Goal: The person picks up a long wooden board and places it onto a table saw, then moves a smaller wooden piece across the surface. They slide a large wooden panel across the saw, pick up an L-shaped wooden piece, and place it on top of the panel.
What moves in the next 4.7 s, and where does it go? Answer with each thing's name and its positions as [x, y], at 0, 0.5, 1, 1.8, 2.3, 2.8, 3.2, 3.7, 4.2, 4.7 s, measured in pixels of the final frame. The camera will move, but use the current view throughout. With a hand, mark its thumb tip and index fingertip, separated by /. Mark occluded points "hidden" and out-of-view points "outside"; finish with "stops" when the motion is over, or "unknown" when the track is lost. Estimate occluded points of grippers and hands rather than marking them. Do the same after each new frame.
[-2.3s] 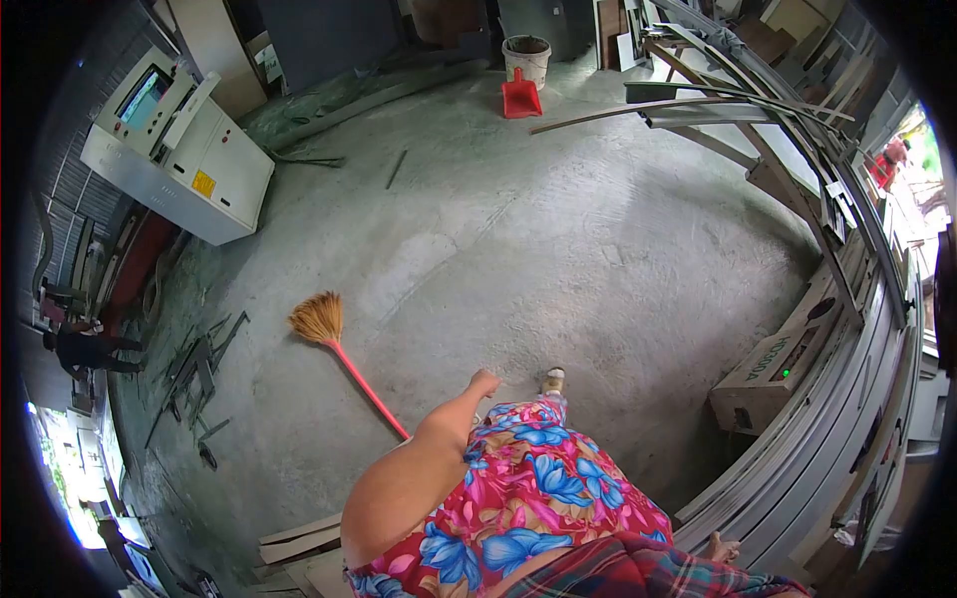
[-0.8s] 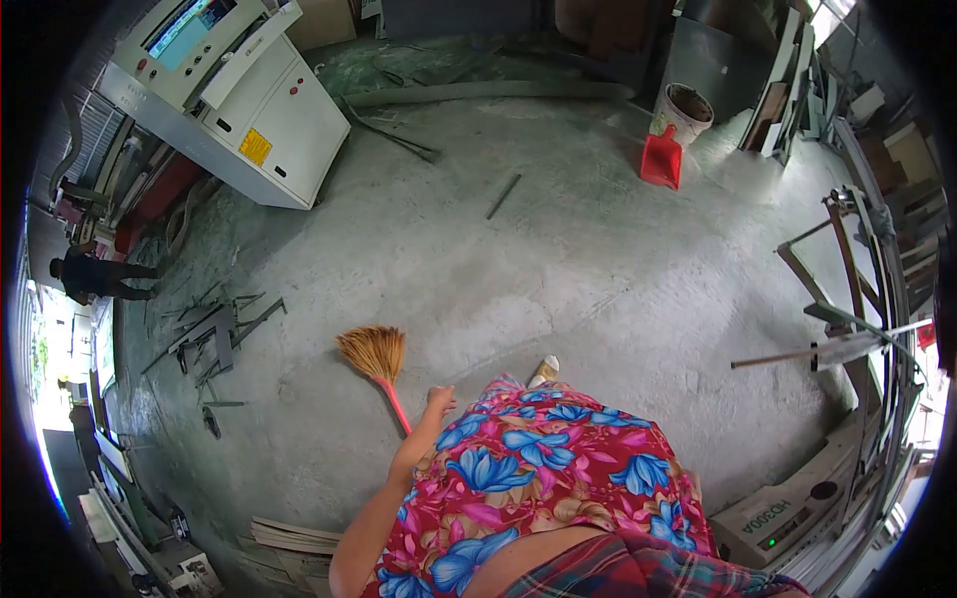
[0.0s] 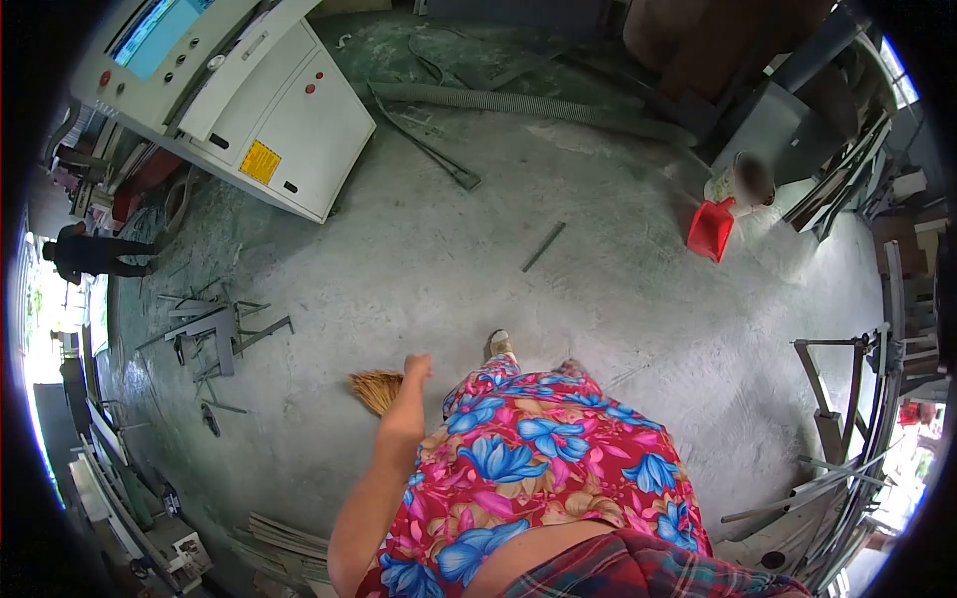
long dark L-shaped board: [520, 70] [520, 70] [520, 70] [520, 70] [520, 70] [520, 70] [520, 70] [558, 67] [558, 56] [552, 53]
left hand: [426, 354]/[426, 359] [475, 257]/[473, 265] [474, 205]/[473, 215] [510, 67]/[508, 73] [525, 70]/[522, 76] [524, 44]/[523, 47] [523, 5]/[521, 9] [524, 28]/[523, 27] [537, 23]/[535, 23] [545, 28]/[542, 30]
right hand: [645, 435]/[647, 431] [662, 385]/[660, 385] [677, 210]/[678, 213] [657, 129]/[657, 137] [683, 84]/[682, 87] [652, 72]/[653, 77] [639, 27]/[639, 33] [644, 42]/[645, 48] [652, 44]/[652, 50] [658, 44]/[657, 49]

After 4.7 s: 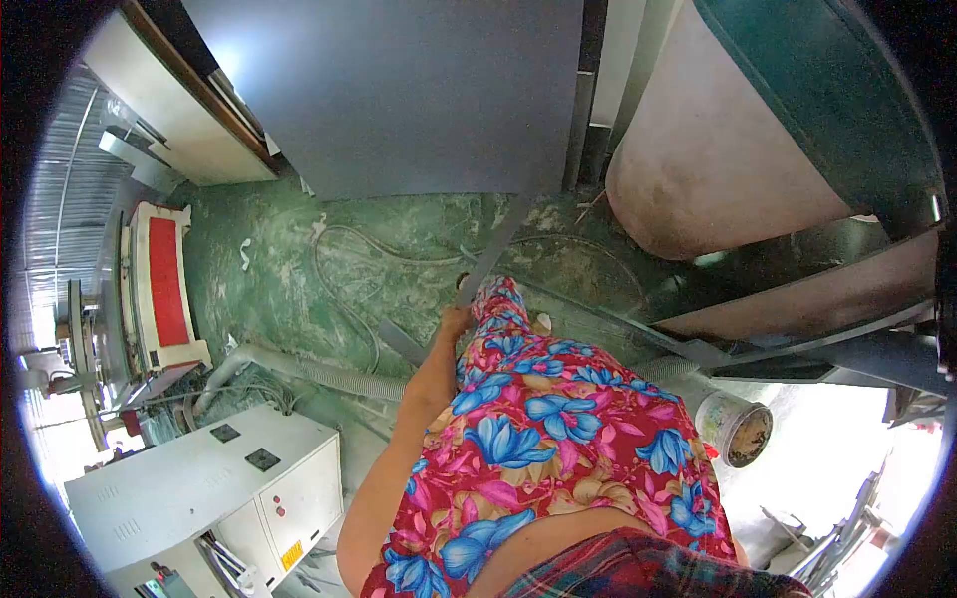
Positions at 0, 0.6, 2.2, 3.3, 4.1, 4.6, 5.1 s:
long dark L-shaped board: [496, 245] [496, 222] [384, 361] [593, 387] [635, 527] outside outside
left hand: [472, 317]/[469, 316] [497, 258]/[455, 221] [359, 454]/[344, 440] outside unknown
right hand: [655, 378]/[652, 380] [670, 367]/[666, 369] [612, 515]/[615, 508] [574, 592]/[582, 589] outside outside outside

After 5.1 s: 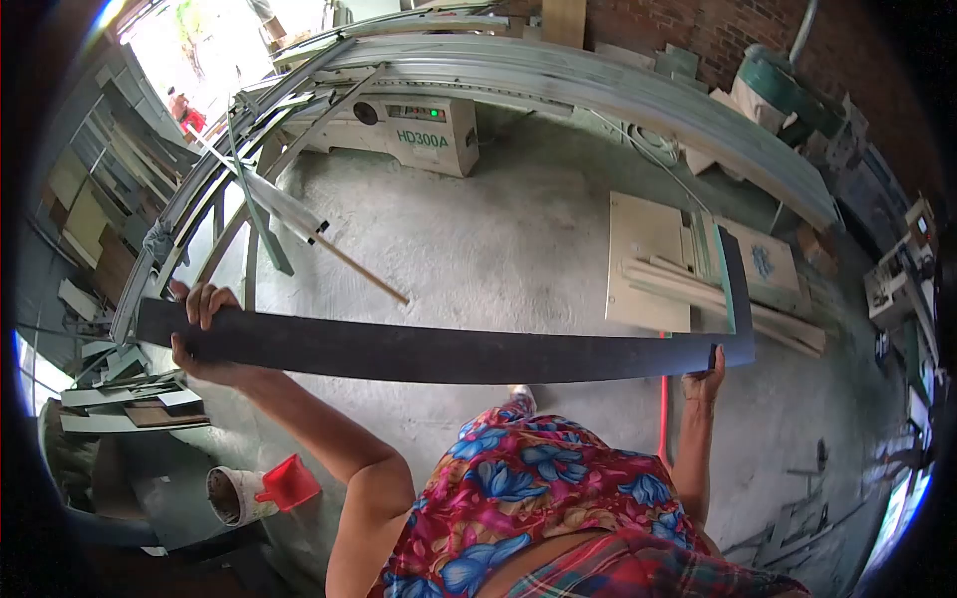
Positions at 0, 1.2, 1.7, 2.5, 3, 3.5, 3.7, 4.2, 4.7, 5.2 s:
long dark L-shaped board: [486, 357] [582, 91] [554, 54] [574, 46] [553, 45] [544, 63] [541, 58] [526, 59] [495, 51] [459, 48]
grooved metal sliding saw table: [576, 76] [576, 76] [576, 76] [576, 76] [576, 76] [576, 76] [576, 76] [576, 76] [498, 86] [474, 79]
left hand: [177, 341]/[179, 280] [442, 100]/[445, 101] [458, 47]/[460, 52] [529, 40]/[539, 41] [506, 44]/[519, 44] [511, 55]/[526, 58] [514, 52]/[506, 59] [456, 86]/[444, 98] [460, 86]/[448, 98] [464, 90]/[448, 99]
right hand: [721, 346]/[711, 339] [701, 92]/[693, 91] [656, 72]/[652, 74] [607, 43]/[609, 45] [647, 50]/[646, 52] [629, 69]/[636, 73] [620, 62]/[623, 68] [593, 63]/[595, 68] [545, 48]/[548, 52] [510, 44]/[514, 48]

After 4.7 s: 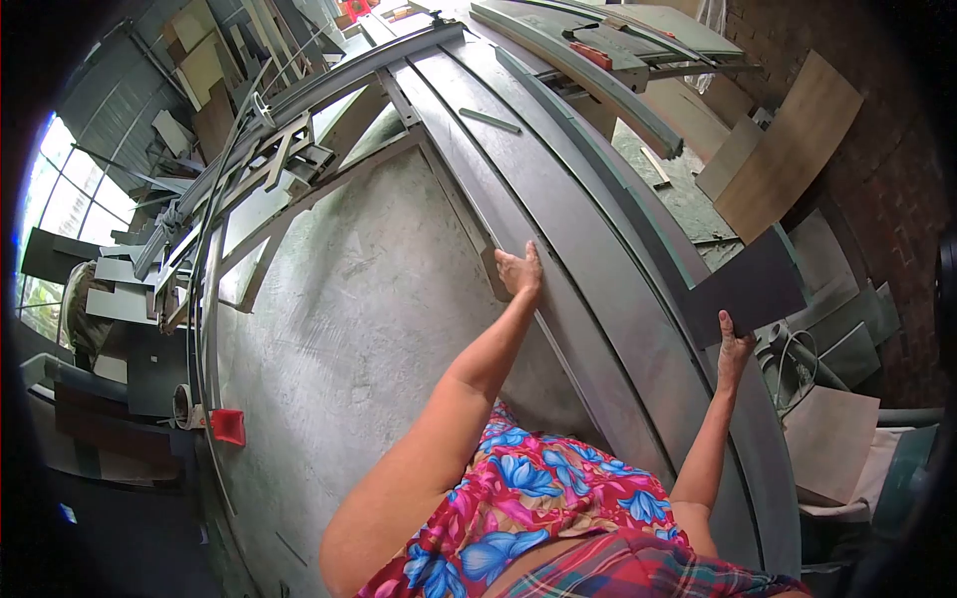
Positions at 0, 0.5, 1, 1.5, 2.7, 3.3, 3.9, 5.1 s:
long dark L-shaped board: [636, 224] [581, 152] [557, 119] [549, 111] [538, 100] [526, 89] [512, 79] [496, 77]
grooved metal sliding saw table: [598, 284] [528, 220] [485, 147] [486, 116] [473, 98] [471, 95] [464, 110] [457, 124]
left hand: [531, 244]/[498, 253] [535, 255]/[500, 251] [479, 207]/[447, 205] [447, 147]/[439, 165] stops
right hand: [725, 312]/[726, 315] [676, 230]/[682, 233] [643, 180]/[648, 187] [631, 167]/[638, 175] [610, 149]/[615, 155] [586, 124]/[592, 132] [558, 101]/[567, 106] [547, 97]/[562, 101]

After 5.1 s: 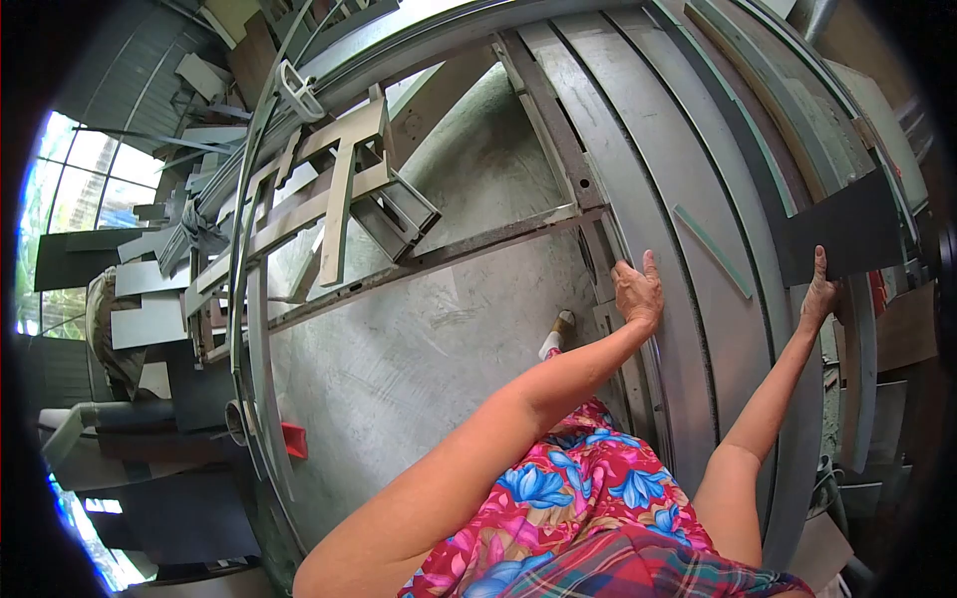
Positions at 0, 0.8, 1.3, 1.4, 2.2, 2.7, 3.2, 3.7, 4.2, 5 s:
long dark L-shaped board: [740, 138] [758, 146] [766, 151] [767, 152] [768, 139] [752, 123] [753, 132] [757, 146] [751, 132] [802, 364]
grooved metal sliding saw table: [721, 336] [709, 354] [703, 356] [704, 357] [703, 358] [711, 353] [714, 348] [709, 348] [707, 339] [703, 328]
right hand: [817, 251]/[824, 254] [822, 233]/[827, 233] [821, 228]/[824, 230] [821, 230]/[826, 233] [861, 207]/[878, 218] [853, 197]/[867, 205] [853, 210]/[866, 215] [853, 212]/[863, 216] [834, 196]/[841, 208] [850, 552]/[855, 537]

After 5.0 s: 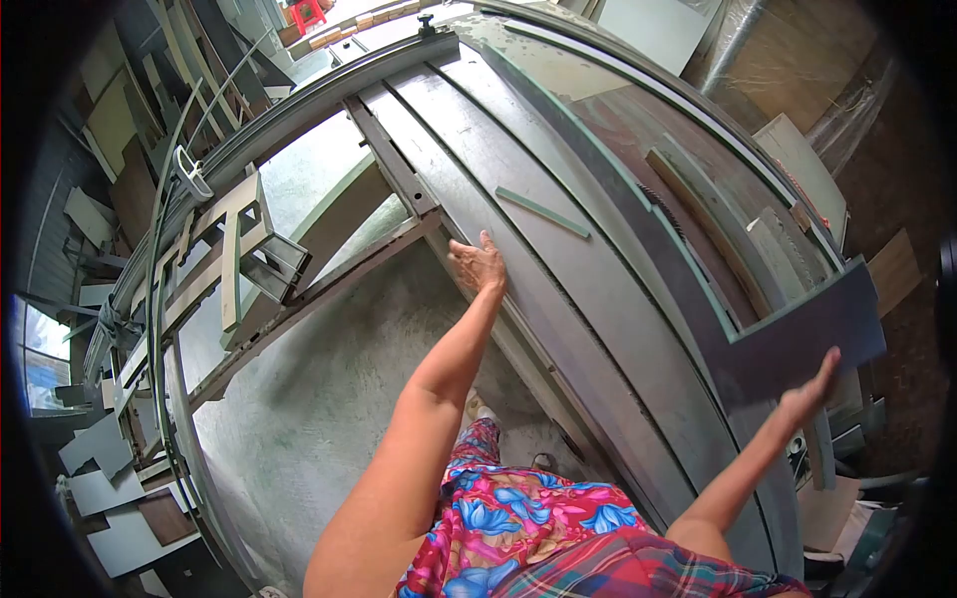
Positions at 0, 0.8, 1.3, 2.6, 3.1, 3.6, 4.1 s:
long dark L-shaped board: [643, 224] [683, 396] [614, 432] [662, 503] [682, 483] stops
grooved metal sliding saw table: [586, 292] [702, 437] stops
left hand: [486, 231]/[460, 241] [708, 415]/[709, 409] [624, 498]/[622, 483] [668, 557]/[660, 551] [703, 535]/[693, 536] [691, 524]/[679, 521] [646, 471]/[620, 456]
right hand: [836, 350]/[834, 343] [804, 589]/[806, 573] [793, 567]/[791, 546] outside [769, 577]/[771, 571] [777, 552]/[788, 547] [753, 592]/[761, 593]

